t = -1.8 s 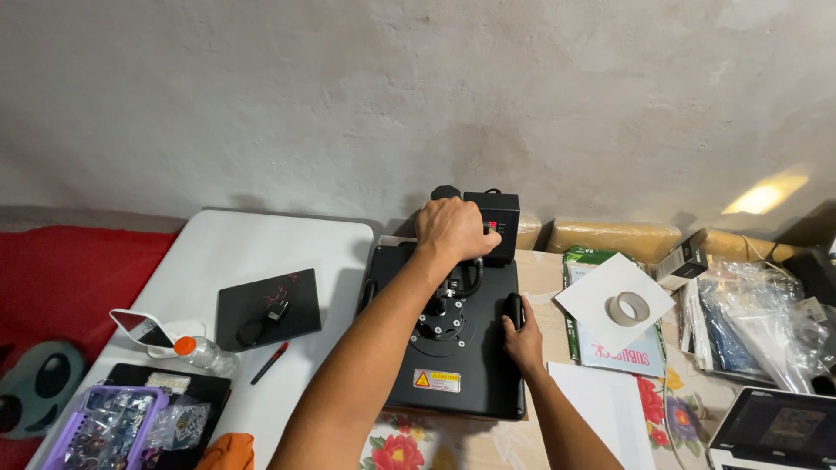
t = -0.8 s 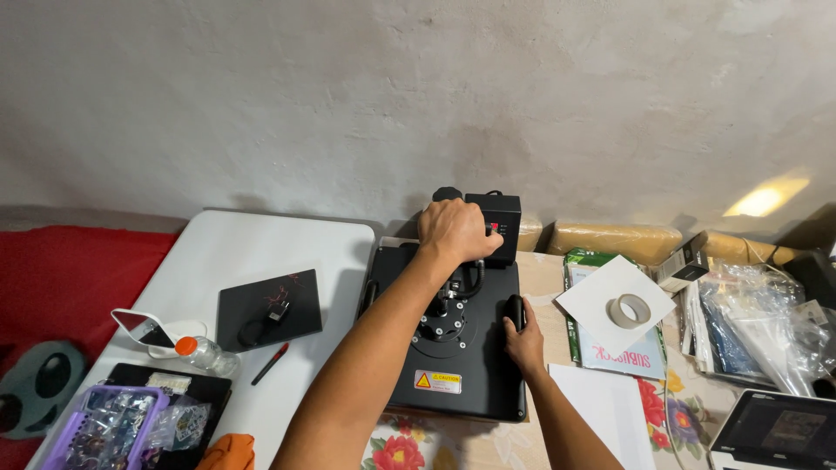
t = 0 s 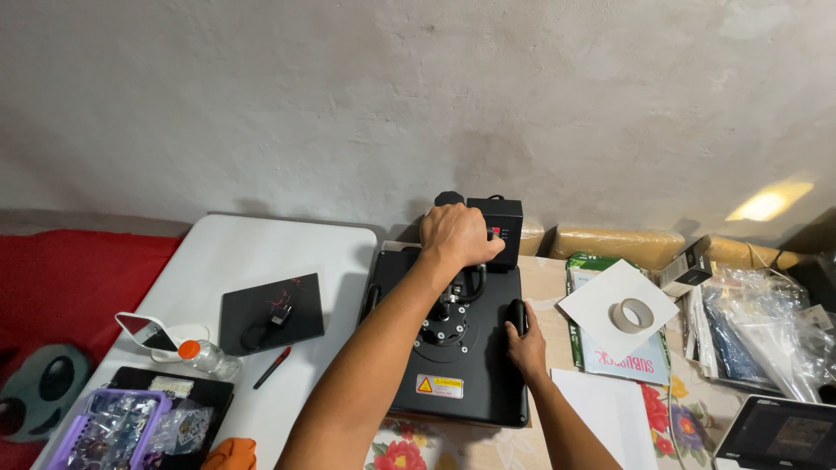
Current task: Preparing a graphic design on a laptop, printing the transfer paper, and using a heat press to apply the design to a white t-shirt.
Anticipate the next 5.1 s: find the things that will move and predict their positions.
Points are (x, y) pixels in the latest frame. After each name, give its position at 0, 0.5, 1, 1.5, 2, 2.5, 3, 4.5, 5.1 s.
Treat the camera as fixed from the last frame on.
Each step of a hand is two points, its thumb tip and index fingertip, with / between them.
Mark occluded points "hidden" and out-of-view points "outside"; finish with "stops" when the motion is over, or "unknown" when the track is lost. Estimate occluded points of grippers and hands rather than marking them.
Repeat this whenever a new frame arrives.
black heat press lever handle: (458, 247) (458, 246) (458, 247) (459, 252) (457, 316) (453, 361) stops
left hand: (490, 241)/(470, 245) (489, 241)/(470, 243) (489, 240)/(470, 245) (491, 247)/(471, 252) (497, 305)/(470, 314) (492, 385)/(468, 396) (482, 394)/(468, 395) (473, 395)/(463, 395) (472, 396)/(463, 397)
right hand: (507, 322)/(526, 302) (507, 321)/(526, 302) (507, 321)/(526, 301) (507, 321)/(527, 302) (505, 321)/(525, 302) (508, 321)/(525, 299) (509, 322)/(525, 302) (504, 330)/(516, 326) (504, 330)/(515, 326)

